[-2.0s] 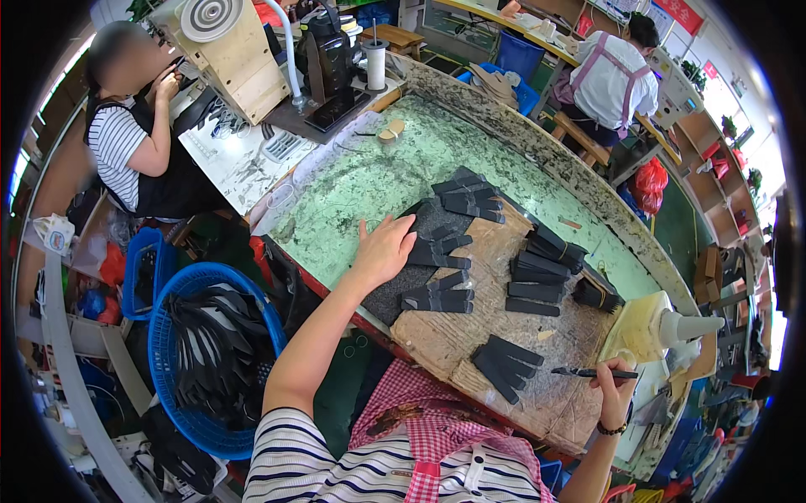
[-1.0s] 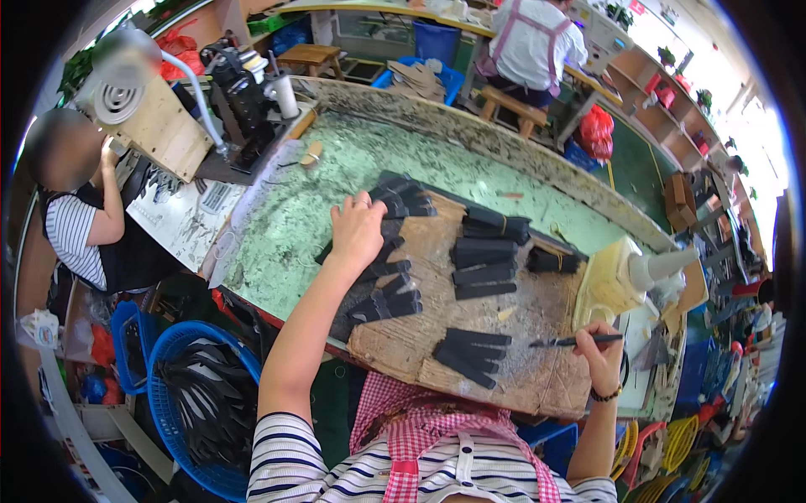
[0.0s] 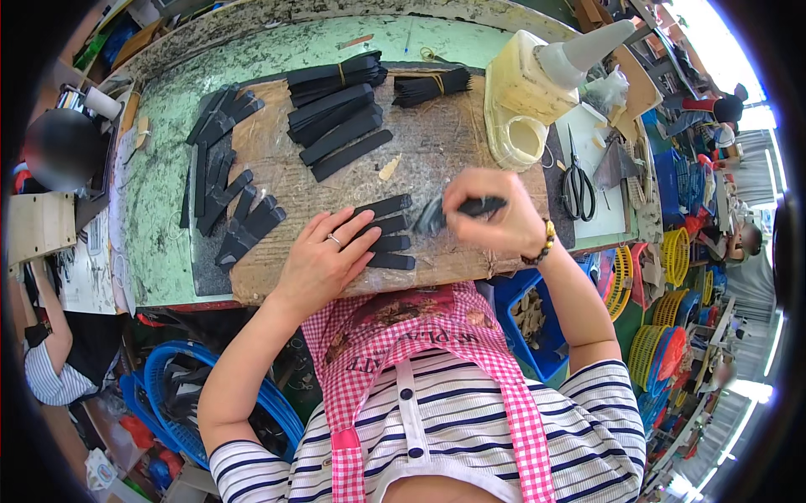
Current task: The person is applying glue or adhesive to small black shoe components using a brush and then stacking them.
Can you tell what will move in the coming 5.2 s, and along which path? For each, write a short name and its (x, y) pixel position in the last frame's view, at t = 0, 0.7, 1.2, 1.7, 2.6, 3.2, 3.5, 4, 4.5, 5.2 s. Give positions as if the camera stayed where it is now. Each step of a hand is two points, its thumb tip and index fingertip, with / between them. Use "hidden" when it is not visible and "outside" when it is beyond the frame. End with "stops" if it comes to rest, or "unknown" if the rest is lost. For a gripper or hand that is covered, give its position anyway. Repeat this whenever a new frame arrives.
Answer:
black glue brush: (460, 210) (556, 157) (411, 210) (399, 225) (415, 220) (467, 248) (498, 227) (512, 196) (595, 158) (509, 184)
bunch of black strips: (378, 234) (378, 234) (378, 234) (378, 234) (360, 235) (366, 232) (354, 223) (212, 250) stops
bunch of black strips: (341, 135) (341, 135) (341, 135) (341, 135) (341, 135) (341, 135) (341, 135) (341, 135) (345, 134) (368, 218)
left hand: (363, 255)/(376, 230) (360, 251)/(364, 220) (336, 258)/(337, 241) (340, 252)/(336, 215) (336, 250)/(319, 223) (341, 233)/(325, 224) (321, 226)/(307, 217) (219, 230)/(199, 225) (315, 167)/(313, 152) (354, 266)/(352, 230)
right hand: (450, 209)/(451, 199) (544, 166)/(547, 162) (401, 209)/(402, 192) (392, 233)/(394, 218) (407, 222)/(411, 206) (461, 246)/(463, 232) (507, 221)/(511, 214) (520, 190)/(525, 180) (590, 153)/(594, 146) (516, 177)/(498, 168)

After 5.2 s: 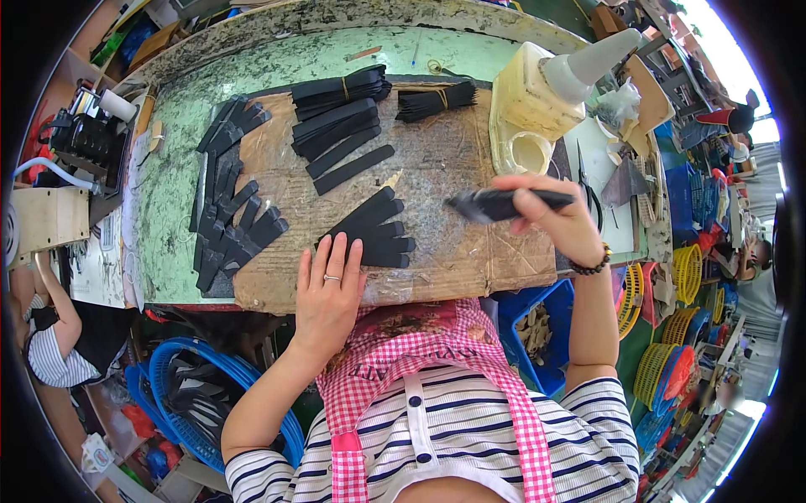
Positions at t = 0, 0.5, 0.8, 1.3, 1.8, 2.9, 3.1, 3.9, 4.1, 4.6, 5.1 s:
black glue brush: (508, 204) (449, 222) (444, 273) (437, 203) (570, 166) (397, 300) (436, 256) (488, 231) (501, 224) (582, 179) (591, 174)
bunch of black strips: (369, 233) (369, 234) (369, 234) (369, 234) (369, 234) (369, 234) (365, 230) (165, 232) (180, 237) (169, 248) (169, 248)
narrow black strip: (354, 169) (354, 169) (354, 169) (354, 169) (354, 169) (354, 169) (354, 169) (354, 169) (354, 169) (354, 169) (352, 150)
left hand: (355, 278)/(354, 244) (363, 280)/(360, 246) (361, 268)/(361, 245) (354, 263)/(359, 248) (343, 251)/(339, 233) (342, 244)/(328, 220) (342, 245)/(327, 226) (168, 251)/(164, 251) (180, 255)/(173, 260) (332, 188)/(318, 164) (328, 173)/(319, 168)
right hand: (515, 197)/(498, 187) (437, 232)/(444, 226) (442, 280)/(448, 275) (433, 183)/(442, 190) (574, 139)/(575, 155) (393, 279)/(396, 278) (433, 232)/(433, 239) (509, 203)/(498, 214) (523, 199)/(512, 209) (598, 154)/(587, 160) (605, 147)/(594, 154)

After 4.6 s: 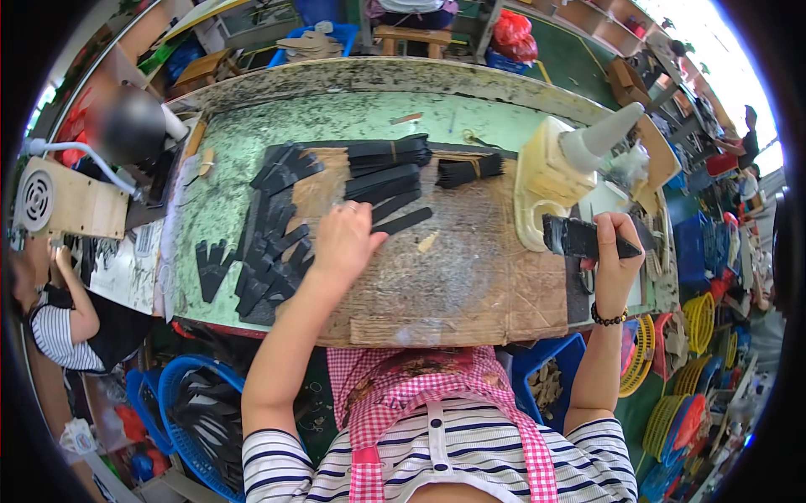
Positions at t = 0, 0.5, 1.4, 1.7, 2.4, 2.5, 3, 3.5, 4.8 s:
black glue brush: (589, 239) (598, 234) (567, 222) (571, 226) (458, 259) (456, 271) (435, 214) (384, 227) (463, 305)
narrow black strip: (403, 223) (398, 207) (392, 206) (371, 230) (363, 244) stops
small stack of black strips: (394, 205) (389, 194) (384, 197) (391, 249) (404, 280) stops
left hand: (376, 238)/(366, 215) (375, 224)/(368, 219) (365, 225)/(352, 214) (367, 271)/(359, 263) (387, 298)/(389, 278) (387, 300)/(389, 279) (378, 278)/(370, 255) (370, 290)/(355, 268) (368, 287)/(350, 278)
right hand: (603, 217)/(594, 222) (610, 210)/(601, 216) (563, 209)/(566, 207) (569, 213)/(571, 211) (454, 245)/(459, 248) (453, 255)/(458, 257) (424, 200)/(432, 208) (373, 210)/(384, 215) (461, 278)/(463, 293)

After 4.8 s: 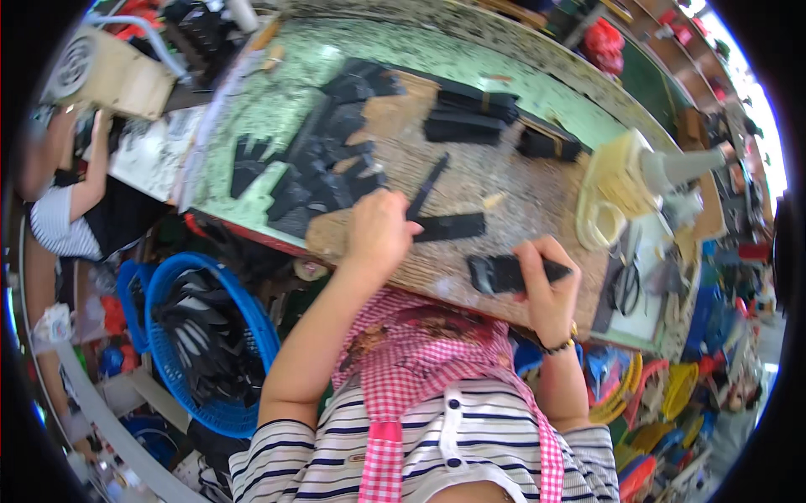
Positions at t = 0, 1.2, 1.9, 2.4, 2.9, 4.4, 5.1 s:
black glue brush: (516, 273) (608, 255) (631, 237) (566, 249) (551, 243) (520, 287) (459, 272)
narrow black strip: (427, 187) hidden (389, 114) stops
small stack of black strips: (447, 228) hidden (392, 124) stops
bunch of black strips: hidden hidden (439, 202) (435, 237) (436, 241) (435, 252) (435, 252)
bunch of black strips: (463, 127) (474, 129) (457, 152) stops
left hand: (416, 227)/(400, 212) (444, 139)/(446, 120) (418, 229)/(435, 204) (411, 265)/(436, 238) (410, 260)/(435, 239) (416, 258)/(428, 232) (408, 257)/(417, 242)
right hand: (524, 245)/(519, 261) (620, 238)/(610, 248) (634, 222)/(633, 224) (579, 230)/(568, 225) (558, 221)/(546, 216) (513, 285)/(513, 280) (464, 256)/(468, 259)

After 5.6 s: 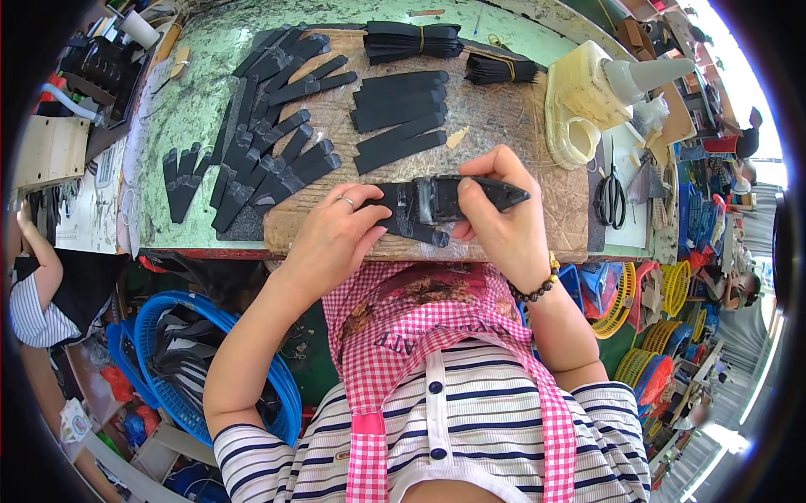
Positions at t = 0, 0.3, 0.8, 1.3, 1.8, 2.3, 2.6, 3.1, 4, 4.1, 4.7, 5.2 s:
black glue brush: (469, 197) (447, 222) (442, 182) (539, 169) (576, 190) (579, 188) (613, 178) (602, 151) (471, 130) (490, 136) (437, 157) (427, 115)
bunch of black strips: (401, 211) (401, 211) (401, 211) (409, 212) (362, 132) (206, 83) (213, 91) stops
left hand: (377, 231)/(386, 210) (377, 232)/(386, 211) (375, 232)/(386, 214) (371, 219)/(366, 186) (327, 164)/(315, 146) (202, 102)/(196, 103) (321, 113)/(307, 92) (388, 157)/(387, 126) (394, 158)/(396, 129) (394, 156)/(396, 127) (375, 156)/(368, 123) (375, 154)/(367, 123)
right hand: (463, 185)/(467, 182) (443, 215)/(447, 205) (437, 170)/(442, 168) (543, 154)/(539, 150) (592, 180)/(587, 175) (596, 177)/(592, 175) (628, 169)/(623, 168) (603, 144)/(606, 140) (481, 116)/(487, 118) (487, 123)/(494, 125) (434, 136)/(444, 132) (425, 92)/(434, 95)

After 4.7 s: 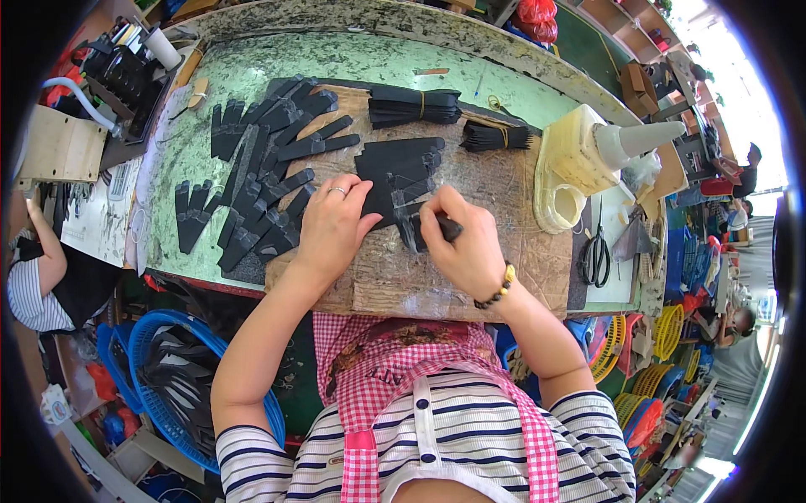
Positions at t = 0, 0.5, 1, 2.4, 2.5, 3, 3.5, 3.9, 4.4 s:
black glue brush: (428, 226) (424, 184) (482, 148) (437, 173) (467, 172) (507, 211) (513, 210) (546, 226) (597, 219)
bunch of black strips: (395, 204) (395, 204) (395, 204) (393, 204) (395, 203) (396, 197) (399, 194) (207, 103) (188, 149)
left hand: (374, 215)/(370, 184) (375, 213)/(369, 184) (369, 191)/(363, 173) (362, 189)/(349, 186) (369, 186)/(353, 189) (372, 183)/(354, 204) (393, 179)/(370, 198) (186, 108)/(182, 134) (342, 164)/(336, 133)
right hand: (427, 206)/(436, 204) (423, 162)/(431, 165) (483, 125)/(482, 138) (441, 146)/(444, 154) (469, 146)/(468, 156) (513, 187)/(510, 198) (525, 188)/(520, 196) (561, 205)/(554, 214) (609, 199)/(604, 209)

